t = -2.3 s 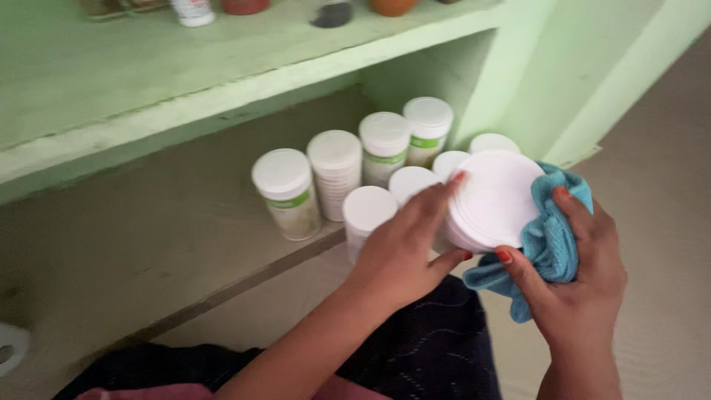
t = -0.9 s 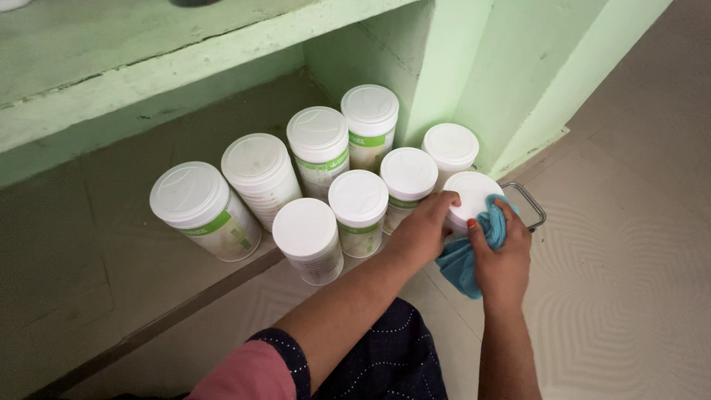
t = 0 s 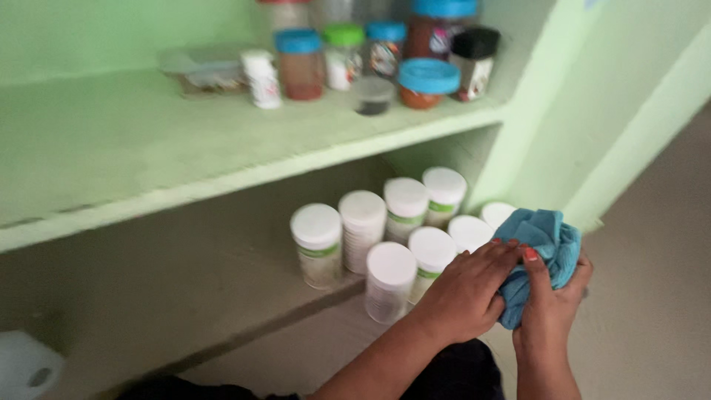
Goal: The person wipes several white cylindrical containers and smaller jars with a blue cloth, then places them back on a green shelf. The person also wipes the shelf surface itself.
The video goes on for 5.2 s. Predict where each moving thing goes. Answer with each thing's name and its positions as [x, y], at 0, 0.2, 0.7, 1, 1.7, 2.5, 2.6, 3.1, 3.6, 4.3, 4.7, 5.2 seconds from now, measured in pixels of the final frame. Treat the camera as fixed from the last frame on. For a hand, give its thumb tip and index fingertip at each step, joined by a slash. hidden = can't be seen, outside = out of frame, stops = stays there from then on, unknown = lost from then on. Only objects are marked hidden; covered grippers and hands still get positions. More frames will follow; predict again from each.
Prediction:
blue cloth: [538, 253] [480, 229] [288, 161] [251, 114] [277, 126] [266, 119] [267, 120] [270, 123] [272, 119] [276, 131] [253, 193] [299, 248]
white cylindrical container with faded print: hidden outside outside outside outside outside outside outside outside [58, 78] [91, 202] [200, 311]
left hand: [496, 297]/[517, 250] [447, 279]/[462, 231] [256, 239]/[268, 184] [172, 218]/[171, 153] [238, 44]/outside outside outside outside outside [41, 126]/outside [84, 294]/outside [202, 355]/[130, 299]
right hand: [529, 254]/[564, 243] [462, 232]/[510, 209] [299, 166]/[326, 135] [256, 99]/[274, 74] [285, 96]/[289, 82] [275, 93]/[279, 80] [276, 92]/[279, 79] [276, 92]/[280, 77] [280, 91]/[285, 75] [283, 106]/[285, 89] [246, 173]/[251, 144] [311, 237]/[314, 205]

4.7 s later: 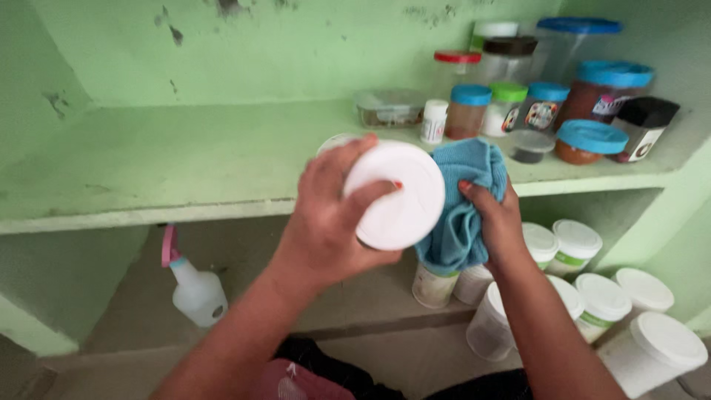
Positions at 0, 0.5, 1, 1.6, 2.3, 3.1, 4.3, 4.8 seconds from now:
blue cloth: [464, 204] [495, 256] [421, 306] [443, 306] [434, 322] [432, 312] [430, 314] [423, 316]
white cylindrical container with faded print: [378, 189] [390, 287] [390, 316] [398, 309] [391, 297] [385, 311] [382, 292] [386, 305]
left hand: [394, 247]/[393, 185] [406, 317]/[383, 259] [417, 339]/[397, 285] [422, 336]/[385, 286] [401, 316]/[373, 268] [396, 341]/[396, 288] [387, 316]/[365, 264] [399, 340]/[397, 283]
right hand: [468, 188]/[469, 166] [516, 249]/[513, 225] [417, 332]/[417, 283] [427, 311]/[443, 281] [427, 327]/[426, 297] [430, 323]/[425, 292] [429, 331]/[425, 294] [423, 327]/[415, 302]

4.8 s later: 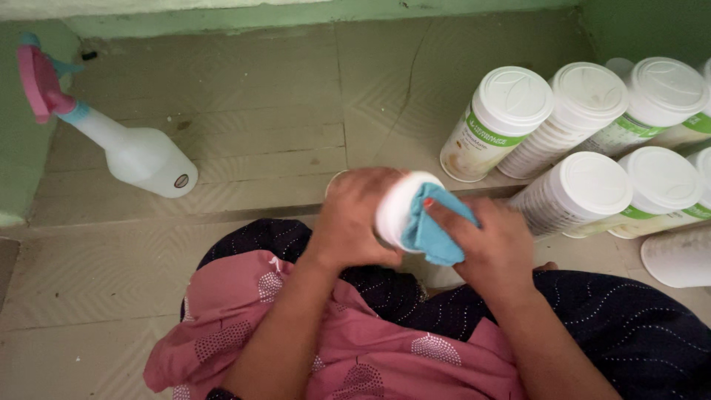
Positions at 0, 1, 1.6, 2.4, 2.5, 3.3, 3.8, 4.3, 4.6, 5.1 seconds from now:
blue cloth: [438, 226] [419, 238] [410, 238] [436, 224] [444, 211] [416, 238] [450, 212] [458, 206] [411, 206] [413, 209]
white cylindrical container with faded print: [383, 206] [356, 186] [347, 181] [360, 191] [366, 196] [369, 187] [377, 194] [377, 184] [383, 195] [386, 206]
left hand: [399, 253]/[403, 178] [391, 227]/[369, 167] [387, 218]/[377, 175] [393, 237]/[380, 180] [398, 246]/[397, 191] [396, 222]/[398, 178] [405, 247]/[413, 188] [396, 216]/[340, 153] [382, 209]/[351, 162] [386, 199]/[352, 168]
right hand: [435, 238]/[428, 206] [419, 257]/[410, 217] [411, 256]/[401, 218] [434, 242]/[426, 199] [439, 229]/[439, 184] [426, 264]/[404, 219] [447, 234]/[442, 186] [450, 226]/[458, 175] [389, 250]/[419, 193] [409, 235]/[427, 182]

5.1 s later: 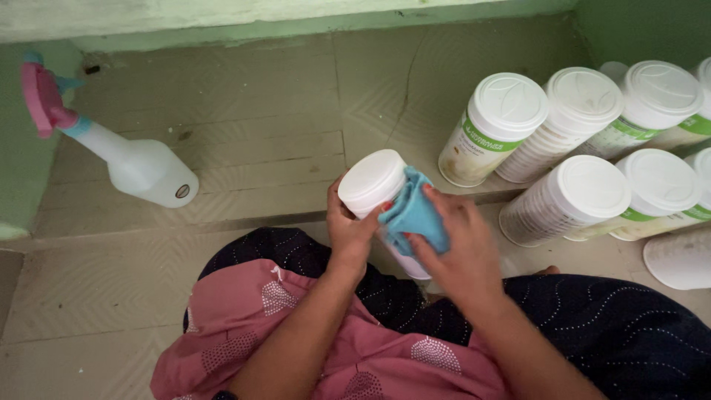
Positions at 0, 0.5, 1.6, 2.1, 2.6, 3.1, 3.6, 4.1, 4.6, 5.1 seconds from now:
blue cloth: [414, 214] [432, 220] [435, 218] [392, 205] [382, 213] [378, 223] [388, 225] [419, 230] [420, 210] [403, 230]
white cylindrical container with faded print: [388, 211] [397, 220] [400, 243] [390, 237] [378, 226] [358, 209] [338, 204] [339, 191] [387, 185] [351, 172]
left hand: [387, 204]/[353, 174] [400, 217]/[362, 180] [374, 218]/[386, 184] [363, 202]/[387, 187] [348, 196]/[377, 183] [324, 189]/[351, 172] [302, 187]/[318, 170] [290, 183]/[335, 163] [378, 202]/[376, 178] [330, 185]/[364, 176]
right hand: [411, 240]/[428, 187] [423, 220]/[456, 182] [424, 199]/[429, 173] [393, 254]/[375, 211] [393, 257]/[370, 226] [390, 265]/[365, 239] [399, 267]/[373, 242] [416, 247]/[408, 207] [423, 244]/[409, 207] [412, 263]/[393, 228]

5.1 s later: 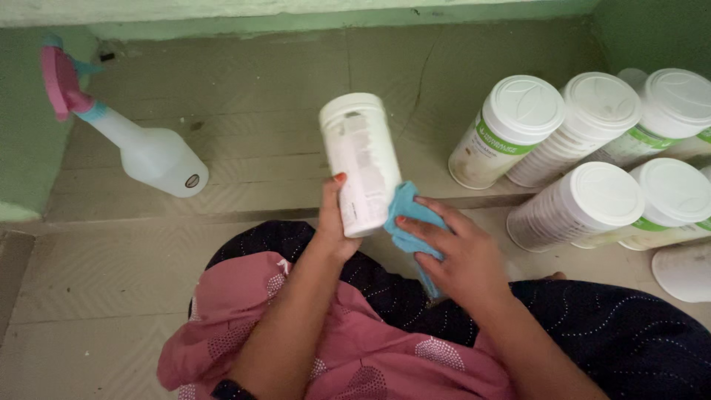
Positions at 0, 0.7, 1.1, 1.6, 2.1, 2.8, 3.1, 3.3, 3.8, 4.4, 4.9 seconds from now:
blue cloth: [412, 226] [425, 234] [454, 214] [419, 209] [426, 205] [463, 191] [477, 222] [429, 197] [423, 204] [397, 224] [433, 243]
white cylindrical container with faded print: [362, 166] [368, 168] [403, 187] [392, 186] [391, 186] [418, 205] [427, 212] [397, 189] [385, 183] [361, 173] [364, 166]
left hand: [341, 177]/[374, 171] [335, 175]/[379, 166] [366, 195]/[408, 195] [376, 192]/[377, 168] [388, 204]/[371, 174] [421, 237]/[388, 181] [422, 242]/[402, 180] [399, 217]/[365, 172] [368, 198]/[393, 189] [358, 183]/[345, 170] [329, 175]/[375, 171]
right hand: [419, 258]/[402, 223] [431, 247]/[417, 213] [455, 226]/[449, 190] [398, 249]/[406, 210] [421, 244]/[417, 201] [448, 227]/[454, 179] [476, 190]/[488, 155] [426, 247]/[415, 202] [421, 250]/[409, 206] [399, 260]/[379, 239] [416, 236]/[422, 199]

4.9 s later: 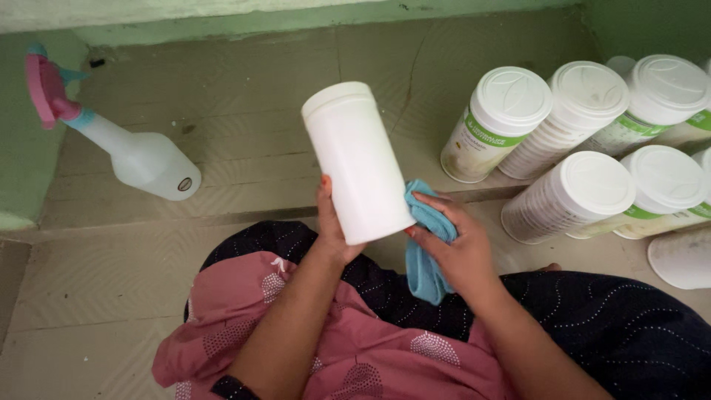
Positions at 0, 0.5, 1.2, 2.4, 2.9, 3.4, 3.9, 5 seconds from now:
blue cloth: [428, 239] [420, 215] [417, 215] [429, 236] [429, 199] [433, 206] [441, 211] [436, 240]
white cylindrical container with faded print: [357, 164] [394, 178] [375, 172] [371, 174] [366, 167] [368, 171] [367, 170] [354, 164]
left hand: [321, 176]/[368, 169] [382, 191]/[380, 178] [359, 179]/[384, 177] [333, 167]/[385, 162] [355, 173]/[375, 178] [360, 175]/[382, 177] [365, 182]/[376, 174] [369, 183]/[353, 164]
right hand: [410, 233]/[414, 194] [415, 255]/[404, 216] [420, 252]/[399, 216] [428, 226]/[422, 190] [425, 232]/[419, 184] [431, 228]/[429, 183] [441, 217]/[441, 173] [428, 224]/[432, 189]

